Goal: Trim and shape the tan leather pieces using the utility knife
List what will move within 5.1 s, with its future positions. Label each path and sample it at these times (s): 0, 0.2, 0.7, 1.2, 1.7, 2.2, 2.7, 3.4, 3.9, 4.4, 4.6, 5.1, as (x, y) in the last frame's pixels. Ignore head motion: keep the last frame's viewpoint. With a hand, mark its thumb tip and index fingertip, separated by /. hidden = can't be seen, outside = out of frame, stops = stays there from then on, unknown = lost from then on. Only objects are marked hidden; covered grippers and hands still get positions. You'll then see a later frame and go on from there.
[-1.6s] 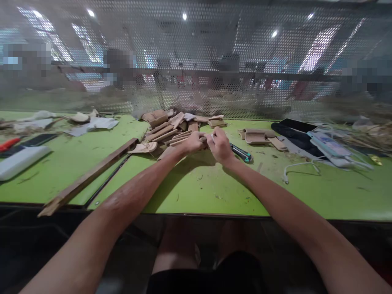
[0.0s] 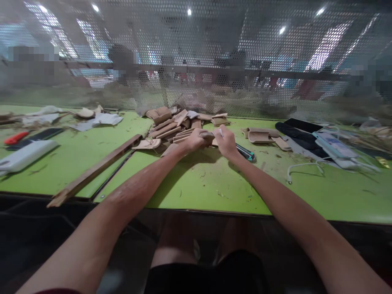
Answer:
left hand: (207, 143)/(210, 143) (207, 145)/(211, 144) (206, 144)/(210, 142) (209, 144)/(212, 137) (209, 144)/(213, 138) (209, 144)/(215, 137) (210, 144)/(215, 137) (210, 145)/(219, 136) (208, 144)/(218, 136) (204, 142)/(216, 136) (206, 143)/(216, 137) (212, 146)/(219, 139)

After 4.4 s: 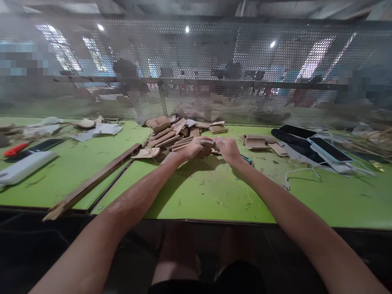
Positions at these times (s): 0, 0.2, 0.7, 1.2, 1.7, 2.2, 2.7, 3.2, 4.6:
small folded gray sandpaper: (219, 143) (219, 143) (218, 140) (216, 142) (219, 141) (211, 141) (216, 143) (212, 143) (224, 141)
left hand: (202, 149)/(213, 143) (204, 150)/(214, 144) (210, 153)/(216, 146) (212, 154)/(216, 148) (211, 154)/(214, 149) (210, 152)/(212, 149) (211, 153)/(212, 149) (211, 152)/(210, 150) (215, 149)/(208, 143)
right hand: (215, 136)/(220, 148) (214, 136)/(218, 147) (213, 137)/(217, 146) (211, 138)/(215, 148) (211, 139)/(214, 148) (209, 140)/(210, 145) (211, 140)/(211, 146) (209, 140)/(209, 145) (219, 136)/(219, 141)

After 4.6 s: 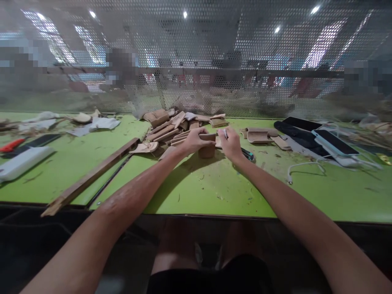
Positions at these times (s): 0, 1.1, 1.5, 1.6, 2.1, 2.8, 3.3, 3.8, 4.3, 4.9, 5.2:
curved tan piece: (208, 145) (206, 146) (205, 147) (205, 148) (205, 147) (206, 148) (209, 148) (208, 147) (207, 149) (209, 149) (203, 157)
left hand: (215, 144)/(208, 137) (209, 124)/(204, 137) (204, 125)/(198, 139) (202, 128)/(198, 139) (200, 130)/(198, 139) (202, 130)/(199, 140) (208, 130)/(203, 140) (206, 130)/(202, 139) (206, 130)/(202, 139) (207, 130)/(202, 138) (214, 142)/(206, 149)
right hand: (219, 129)/(219, 135) (213, 133)/(214, 131) (211, 136)/(213, 137) (210, 136)/(213, 137) (208, 133)/(211, 138) (206, 135)/(212, 138) (216, 141)/(218, 140) (212, 141)/(214, 139) (211, 141)/(216, 138) (214, 141)/(217, 138) (218, 139)/(217, 136)

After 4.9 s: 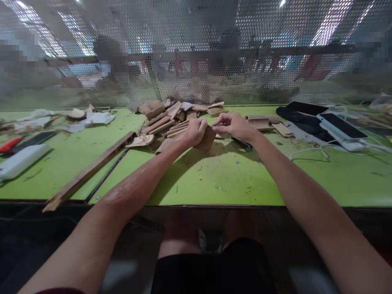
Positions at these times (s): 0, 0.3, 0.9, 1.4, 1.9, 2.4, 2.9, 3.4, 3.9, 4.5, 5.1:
curved tan piece: (206, 139) (201, 148) (204, 151) (205, 152) (203, 150) stops
small folded gray sandpaper: (220, 125) (222, 123) (218, 145) (219, 152) (214, 145) (216, 146) (218, 148) (227, 142) (226, 144) (220, 140) (220, 141)
left hand: (204, 120)/(199, 128) (211, 132)/(204, 139) (208, 138)/(205, 138) (208, 138)/(206, 140) (209, 140)/(208, 141) (209, 140)/(207, 138) (209, 139)/(207, 138) (208, 136)/(207, 137) stops
right hand: (211, 130)/(214, 127) (215, 129)/(215, 125) (214, 147)/(216, 149) (215, 151)/(216, 156) (209, 147)/(212, 152) (212, 147)/(213, 150) (213, 147)/(214, 150) (217, 148)/(223, 147) (220, 140)/(219, 142) (211, 142)/(217, 142) (212, 142)/(218, 145)

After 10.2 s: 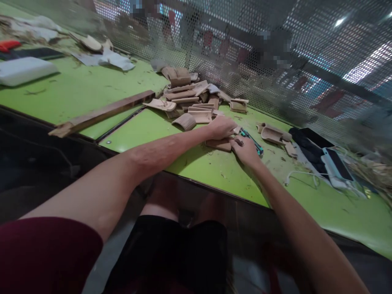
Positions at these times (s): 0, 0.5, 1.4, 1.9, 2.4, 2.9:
left hand: (233, 128)/(230, 130) (232, 129)/(230, 132) (231, 125)/(229, 129) (229, 125)/(228, 126) (227, 123)/(227, 125) (226, 123)/(226, 124)

